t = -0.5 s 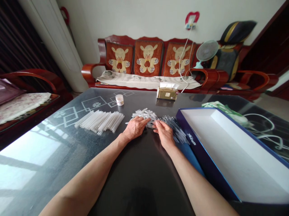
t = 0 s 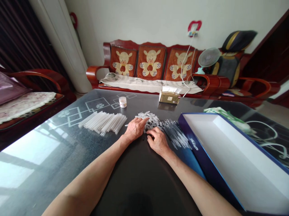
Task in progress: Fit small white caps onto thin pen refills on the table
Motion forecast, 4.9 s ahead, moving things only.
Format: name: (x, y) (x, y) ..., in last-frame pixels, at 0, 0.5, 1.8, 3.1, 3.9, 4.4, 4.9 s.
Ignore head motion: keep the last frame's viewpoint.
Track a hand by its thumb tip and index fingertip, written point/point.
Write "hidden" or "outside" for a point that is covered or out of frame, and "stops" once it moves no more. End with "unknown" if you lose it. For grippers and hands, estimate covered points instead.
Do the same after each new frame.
left hand: (144, 124)/(149, 119) (146, 125)/(148, 120) (150, 127)/(150, 125) (150, 127)/(150, 125) (150, 128)/(151, 126) (150, 128)/(151, 126) (150, 125)/(150, 122)
right hand: (149, 135)/(145, 134) (154, 126)/(155, 124) (153, 126)/(153, 124) (154, 126)/(153, 125) (155, 127)/(154, 129) (155, 127)/(153, 128) (157, 125)/(155, 126)

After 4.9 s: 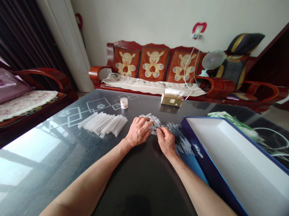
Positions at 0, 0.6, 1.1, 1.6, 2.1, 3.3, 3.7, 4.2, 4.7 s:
translucent white pen barrel: (148, 125) (138, 116) (144, 124) (146, 127) (146, 127) (138, 124) (140, 125) (141, 126) (145, 128)
left hand: (151, 129)/(152, 125) (142, 116)/(143, 116) (149, 125)/(150, 121) (151, 130)/(152, 126) (149, 130)/(150, 128) (144, 124)/(145, 122) (145, 126)/(146, 123) (146, 127)/(147, 125) (149, 130)/(150, 128)
right hand: (158, 129)/(157, 130) (148, 140)/(143, 137) (157, 129)/(155, 127) (160, 127)/(159, 125) (157, 129)/(156, 126) (154, 135)/(152, 133) (152, 136)/(152, 136) (159, 128)/(158, 125) (160, 127)/(161, 125)

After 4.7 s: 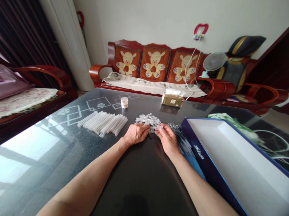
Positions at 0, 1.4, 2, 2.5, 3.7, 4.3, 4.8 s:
blue cardboard box with white inside: (236, 167) (236, 167) (236, 167) (236, 167) (255, 181) (240, 163) (237, 157)
translucent white pen barrel: (145, 128) (148, 131) (150, 130) (156, 131) hidden hidden hidden
left hand: (149, 130)/(150, 128) (151, 132)/(147, 136) (151, 131)/(149, 130) (151, 133)/(152, 122) (141, 122)/(142, 119) stops
right hand: (161, 127)/(161, 125) (158, 128)/(156, 133) (157, 127)/(155, 129) (160, 134)/(158, 133) (206, 154)/(204, 152) (198, 140)/(195, 139) (194, 136)/(192, 135)

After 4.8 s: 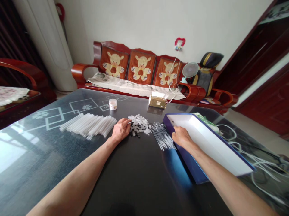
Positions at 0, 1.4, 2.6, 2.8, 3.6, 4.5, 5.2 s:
blue cardboard box with white inside: (204, 145) (198, 142) (199, 139) stops
left hand: (130, 123)/(132, 122) (130, 123)/(132, 122) (128, 122)/(131, 120) (125, 119)/(128, 118) (115, 123)/(114, 124) (129, 120)/(130, 120) (131, 121)/(134, 117)
right hand: (175, 132)/(173, 132) (172, 130)/(171, 131) (176, 129)/(175, 128) (169, 125)/(169, 120) (143, 136)/(139, 135) (146, 134)/(142, 132) (153, 136)/(154, 139)

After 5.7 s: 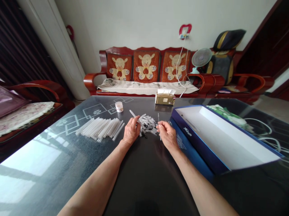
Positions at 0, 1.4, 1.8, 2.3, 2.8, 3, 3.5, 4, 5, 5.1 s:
translucent white pen barrel: (134, 116) (146, 126) (146, 126) (140, 120) (143, 125) (145, 126) (145, 126) (144, 127) stops
left hand: (138, 123)/(140, 117) (151, 129)/(153, 123) (148, 129)/(152, 123) (141, 123)/(143, 118) (148, 127)/(148, 123) (149, 129)/(151, 124) (149, 130)/(151, 125) (148, 130)/(150, 127) stops
right hand: (160, 125)/(158, 123) (153, 127)/(152, 121) (158, 124)/(157, 122) (147, 137)/(144, 135) (152, 128)/(151, 126) (153, 127)/(153, 125) (152, 128)/(152, 125) (151, 129)/(150, 126) (152, 127)/(151, 131) (152, 126)/(151, 132)

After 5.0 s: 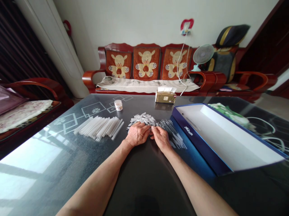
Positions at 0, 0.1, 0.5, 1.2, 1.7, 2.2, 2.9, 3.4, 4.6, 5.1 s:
translucent white pen barrel: (143, 127) (143, 127) (143, 127) (143, 127) (143, 127) (146, 126) (135, 117) (134, 118) (139, 121) (140, 122)
left hand: (149, 130)/(150, 128) (149, 130)/(150, 128) (149, 131)/(151, 128) (149, 131)/(151, 128) (150, 131)/(151, 129) (148, 127)/(148, 123) (137, 117)/(139, 116) (133, 120)/(134, 117) (141, 124)/(144, 121) (141, 125)/(144, 122)
right hand: (152, 126)/(151, 130) (152, 125)/(151, 131) (152, 126)/(151, 131) (152, 125)/(151, 132) (152, 125)/(152, 134) (157, 124)/(154, 128) (150, 129)/(147, 130) (145, 129)/(144, 129) (151, 122)/(152, 119) (151, 121)/(152, 120)

